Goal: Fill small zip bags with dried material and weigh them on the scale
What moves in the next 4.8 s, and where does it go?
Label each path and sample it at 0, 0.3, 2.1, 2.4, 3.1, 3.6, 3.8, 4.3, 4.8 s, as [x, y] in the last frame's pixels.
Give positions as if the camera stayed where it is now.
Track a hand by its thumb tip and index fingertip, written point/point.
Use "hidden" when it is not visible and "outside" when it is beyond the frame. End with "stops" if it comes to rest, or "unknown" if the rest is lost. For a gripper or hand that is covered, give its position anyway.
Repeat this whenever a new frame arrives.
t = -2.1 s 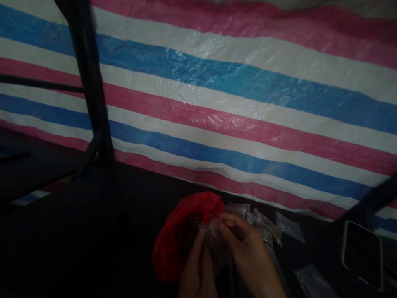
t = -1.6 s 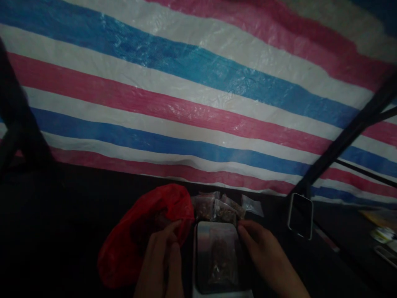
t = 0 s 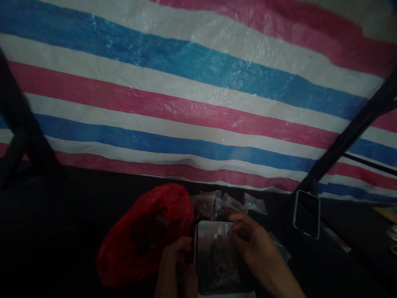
small clear zip bag of dried material: [223, 258] [186, 234] [168, 241] [169, 245] [228, 263] [228, 263] [228, 263] [228, 263] [223, 259]
right hand: [227, 230]/[227, 220] [190, 217]/[189, 209] [162, 225]/[157, 221] [163, 227]/[162, 220] [237, 224]/[234, 219] [248, 220]/[242, 227] [248, 220]/[242, 225] [238, 229]/[233, 229] [223, 229]/[222, 219]

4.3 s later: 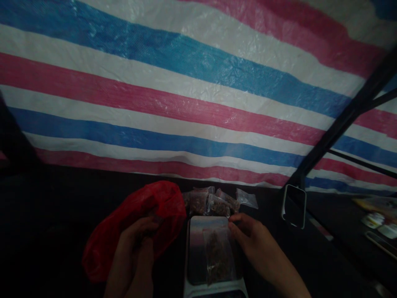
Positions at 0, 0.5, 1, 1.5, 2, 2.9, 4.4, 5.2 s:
small clear zip bag of dried material: [219, 256] [215, 252] [197, 222] [195, 219] [188, 229] [218, 204] hidden hidden
left hand: [150, 234]/[152, 225] [185, 233]/[190, 231] [188, 213]/[191, 209] [189, 209]/[188, 209] [186, 217]/[187, 217] [200, 199]/[200, 193] [191, 212]/[189, 213] [187, 220]/[184, 216]
right hand: [228, 223]/[224, 223] [214, 223]/[213, 214] [205, 208]/[207, 202] [201, 202]/[197, 210] [191, 213]/[186, 218] [228, 199]/[227, 194] [251, 196]/[243, 194] [240, 196]/[237, 196]

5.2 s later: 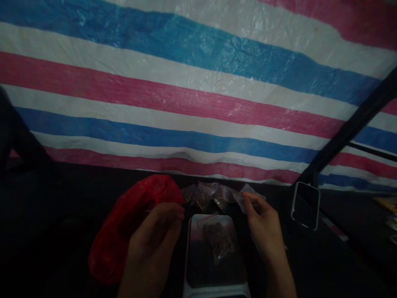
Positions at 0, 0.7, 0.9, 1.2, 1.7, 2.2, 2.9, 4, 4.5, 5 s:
small clear zip bag of brown dried material: [219, 241] [216, 239] [206, 231] [191, 235] [170, 230] [158, 229] [146, 221] [155, 224] [145, 229] [158, 231]
left hand: [184, 220]/[182, 216] [181, 222]/[181, 224] [183, 215]/[187, 219] [185, 219]/[186, 237] [171, 221]/[172, 237] [151, 210]/[153, 225] [117, 243]/[134, 245] [148, 221]/[166, 214] [135, 228]/[144, 216] [148, 227]/[157, 215]
right hand: [245, 195]/[241, 194] [220, 239]/[216, 225] [215, 240]/[208, 223] [202, 231]/[195, 224] [173, 228]/[170, 239] [160, 234]/[168, 205] [146, 224]/[147, 206] [152, 227]/[148, 211] [144, 213]/[156, 197] [164, 212]/[163, 213]

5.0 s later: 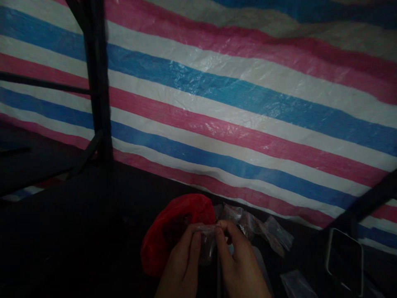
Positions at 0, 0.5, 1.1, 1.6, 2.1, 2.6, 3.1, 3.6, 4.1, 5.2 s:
small clear zip bag of brown dried material: [207, 243] [214, 244] [214, 244] [214, 243] [225, 240] hidden hidden hidden hidden hidden
small clear zip bag: [298, 286] [298, 286] [298, 286] [298, 286] [298, 286] [301, 295] [307, 291] outside outside [138, 292]
left hand: [197, 237]/[198, 228] [203, 233]/[205, 227] [202, 232]/[203, 226] [215, 245]/[211, 236] [212, 238]/[212, 223] [197, 230]/[199, 218] [237, 283]/[243, 270] outside [218, 287]/[212, 260] [154, 241]/[166, 238]
right hand: [216, 227]/[210, 227] [222, 230]/[217, 239] [225, 230]/[219, 237] [221, 230]/[216, 237] [233, 224]/[227, 228] [297, 277]/[293, 276] outside/[298, 292] outside [212, 248]/[201, 252] [196, 254]/[184, 237]

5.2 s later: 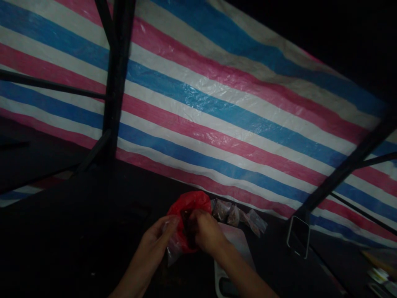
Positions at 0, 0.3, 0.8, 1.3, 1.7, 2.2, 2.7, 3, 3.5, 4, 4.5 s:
small clear zip bag: [173, 244] [168, 242] [171, 233] [174, 223] [178, 222] [158, 217] [167, 235] [164, 229] [162, 220] [168, 218] [172, 224]
small clear plastic cup: hidden hidden [189, 224] [197, 214] [190, 215] [192, 214] [186, 225] [188, 212] [188, 214] [188, 217] [179, 220]
red plastic bag of dried material: [188, 219] [188, 219] [188, 219] [188, 219] [188, 219] [188, 219] [188, 219] [188, 219] [181, 218] stops
left hand: [178, 216]/[179, 219] [176, 215]/[176, 218] [178, 209]/[177, 217] [180, 223]/[178, 207] [182, 223]/[183, 209] [170, 216]/[168, 207] [180, 225]/[178, 231] [178, 215]/[172, 221] [172, 208]/[168, 212] [176, 217]/[170, 208] [175, 224]/[177, 212]
right hand: [199, 232]/[189, 222] [200, 228]/[190, 215] [194, 232]/[184, 222] [197, 224]/[194, 212] [196, 222]/[181, 215] [198, 220]/[182, 214] [193, 233]/[182, 222] [196, 217]/[185, 208] [186, 228]/[177, 219] [189, 225]/[186, 216] [186, 225]/[171, 219]

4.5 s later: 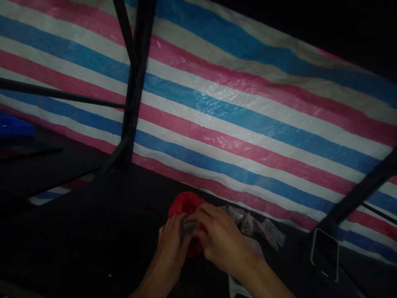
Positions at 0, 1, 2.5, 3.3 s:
small clear zip bag: [185, 229] [188, 222] [170, 222] [177, 218]
small clear plastic cup: [191, 225] [196, 218] [203, 228] [199, 226]
left hand: [187, 230]/[188, 217] [189, 224]/[191, 211] [180, 213]/[171, 213] [192, 211]/[186, 212]
right hand: [199, 231]/[184, 224] [193, 226]/[193, 212] [213, 239]/[200, 223] [202, 233]/[192, 220]

